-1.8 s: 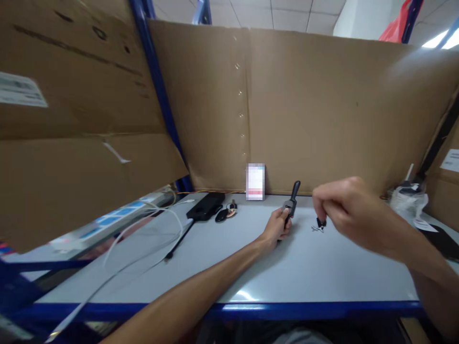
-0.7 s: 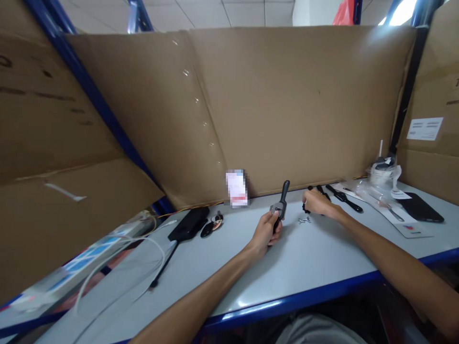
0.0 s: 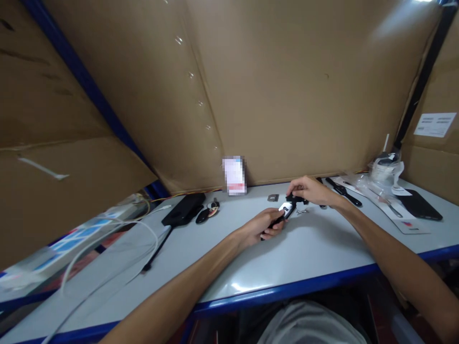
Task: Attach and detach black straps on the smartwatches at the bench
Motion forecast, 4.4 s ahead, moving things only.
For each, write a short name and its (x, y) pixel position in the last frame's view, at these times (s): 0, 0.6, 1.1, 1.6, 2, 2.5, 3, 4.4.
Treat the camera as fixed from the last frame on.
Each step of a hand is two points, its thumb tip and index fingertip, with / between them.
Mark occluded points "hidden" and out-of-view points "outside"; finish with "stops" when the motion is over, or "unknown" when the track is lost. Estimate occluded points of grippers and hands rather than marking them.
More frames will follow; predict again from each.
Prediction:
black smartwatch with straps: (286, 208) (287, 218) (282, 201) (284, 203) (283, 208) (281, 211) (283, 214) (282, 214)
small black strap connector: (290, 198) (286, 213) hidden hidden hidden hidden hidden hidden
left hand: (288, 211)/(285, 220) (289, 218)/(283, 226) (283, 202)/(278, 212) (285, 204)/(280, 214) (286, 204)/(281, 214) (285, 207)/(281, 216) (285, 213)/(282, 214) (284, 212)/(282, 212)
right hand: (293, 194)/(286, 197) (287, 210)/(283, 214) (300, 188)/(295, 190) (304, 210)/(299, 214) (286, 198)/(287, 199) (281, 200)/(281, 203) (282, 204)/(280, 206) (281, 208)/(278, 208)

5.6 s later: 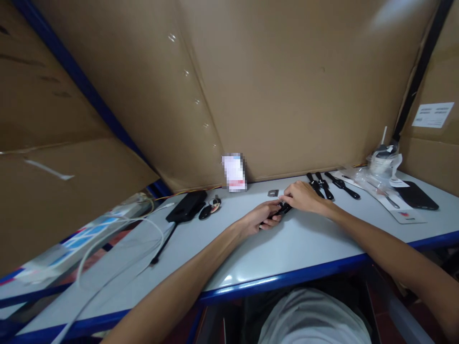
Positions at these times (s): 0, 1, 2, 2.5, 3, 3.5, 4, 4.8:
black smartwatch with straps: (283, 208) (284, 207) (284, 209) (283, 210) (283, 210) (283, 209) (283, 209) (279, 192)
left hand: (283, 208)/(284, 206) (281, 208)/(284, 206) (281, 209)/(282, 209) (283, 209)/(282, 209) (282, 209)/(284, 208) (282, 209)/(284, 208) (283, 208)/(282, 209) (282, 194)/(283, 189)
right hand: (281, 196)/(288, 203) (280, 195)/(291, 203) (276, 199)/(288, 207) (276, 199)/(288, 207) (278, 198)/(289, 206) (279, 197)/(290, 204) (276, 197)/(286, 205) (277, 184)/(283, 196)

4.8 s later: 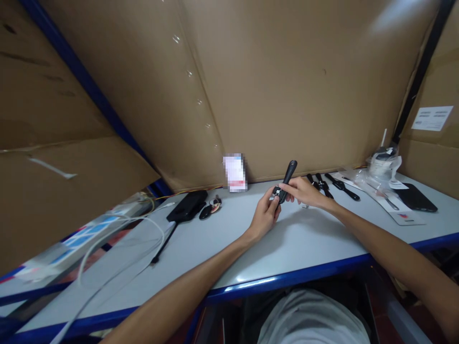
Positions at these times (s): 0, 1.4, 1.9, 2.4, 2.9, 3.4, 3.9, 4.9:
left hand: (283, 195)/(284, 189) (278, 190)/(278, 191) (278, 190)/(279, 189) (280, 191)/(278, 193) (281, 195)/(282, 192) (281, 197)/(283, 193) (279, 198)/(282, 196) (279, 197)/(274, 199)
right hand: (278, 184)/(284, 197) (279, 196)/(281, 197) (280, 196)/(282, 197) (288, 180)/(285, 181) (277, 194)/(280, 191) (278, 195)/(282, 194) (279, 196)/(282, 195) (300, 169)/(303, 176)

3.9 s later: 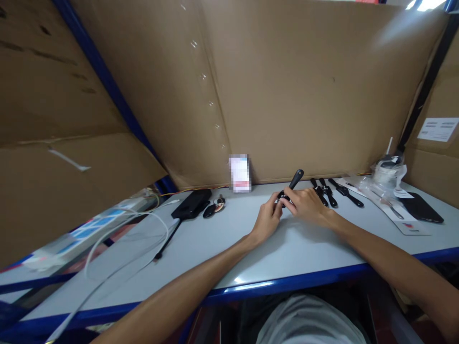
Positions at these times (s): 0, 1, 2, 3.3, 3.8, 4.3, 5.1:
black smartwatch with straps: (285, 195) (280, 196) (278, 198) (318, 177) (315, 182) (307, 193) (307, 193)
left hand: (283, 201)/(286, 199) (283, 199)/(278, 202) (282, 204)/(275, 202) (275, 195)/(276, 194) (277, 195)/(277, 195) (277, 196)/(279, 196) (280, 201)/(284, 204)
right hand: (283, 199)/(286, 198) (304, 173)/(308, 180) (290, 199)/(287, 198) (314, 182)/(322, 184) (317, 187)/(319, 188) (314, 203)/(310, 198) (312, 188)/(321, 196)

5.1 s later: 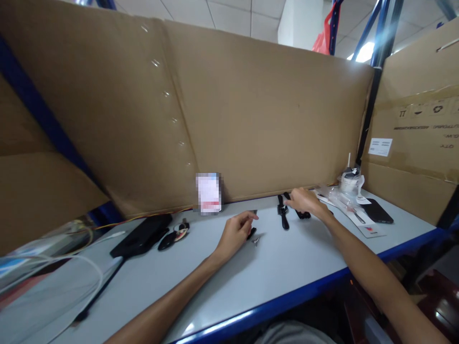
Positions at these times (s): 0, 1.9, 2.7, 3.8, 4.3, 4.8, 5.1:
black smartwatch with straps: (283, 210) hidden (289, 200) stops
black smartwatch with straps: (316, 201) (316, 201) (316, 201) (318, 194) (289, 194) (263, 214) (261, 216)
left hand: (254, 219)/(258, 221) (266, 242)/(269, 240) (261, 236)/(264, 238) (263, 238)/(267, 235) (254, 226)/(256, 222) (253, 217)/(257, 211) (256, 220)/(255, 221)

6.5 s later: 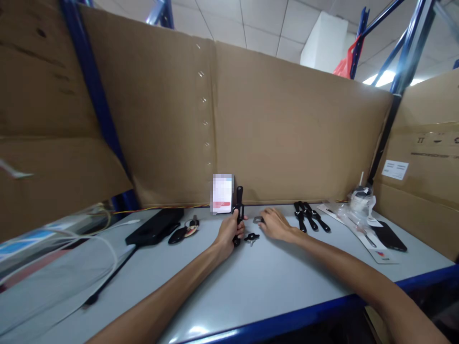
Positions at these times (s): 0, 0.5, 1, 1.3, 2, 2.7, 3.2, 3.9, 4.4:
black smartwatch with straps: (239, 212) (244, 213) (253, 216) (254, 215) (264, 219) (267, 219) (237, 207) (260, 221) (261, 223)
small gray square watch plate: (258, 220) (270, 228) (276, 228) (274, 231) (265, 220) (264, 221) (237, 206) (259, 219) (259, 221)
left hand: (240, 206)/(246, 217) (247, 204)/(251, 218) (251, 206)/(258, 221) (254, 209)/(257, 222) (264, 215)/(260, 228) (268, 220)/(263, 230) (242, 205)/(239, 215) (263, 221)/(258, 230) (263, 223)/(260, 232)
right hand: (260, 225)/(260, 221) (270, 232)/(270, 231) (277, 238)/(278, 228) (276, 233)/(274, 225) (270, 221)/(272, 218) (270, 219)/(271, 223) (266, 227)/(261, 224) (285, 235)/(274, 237) (283, 230)/(283, 230)

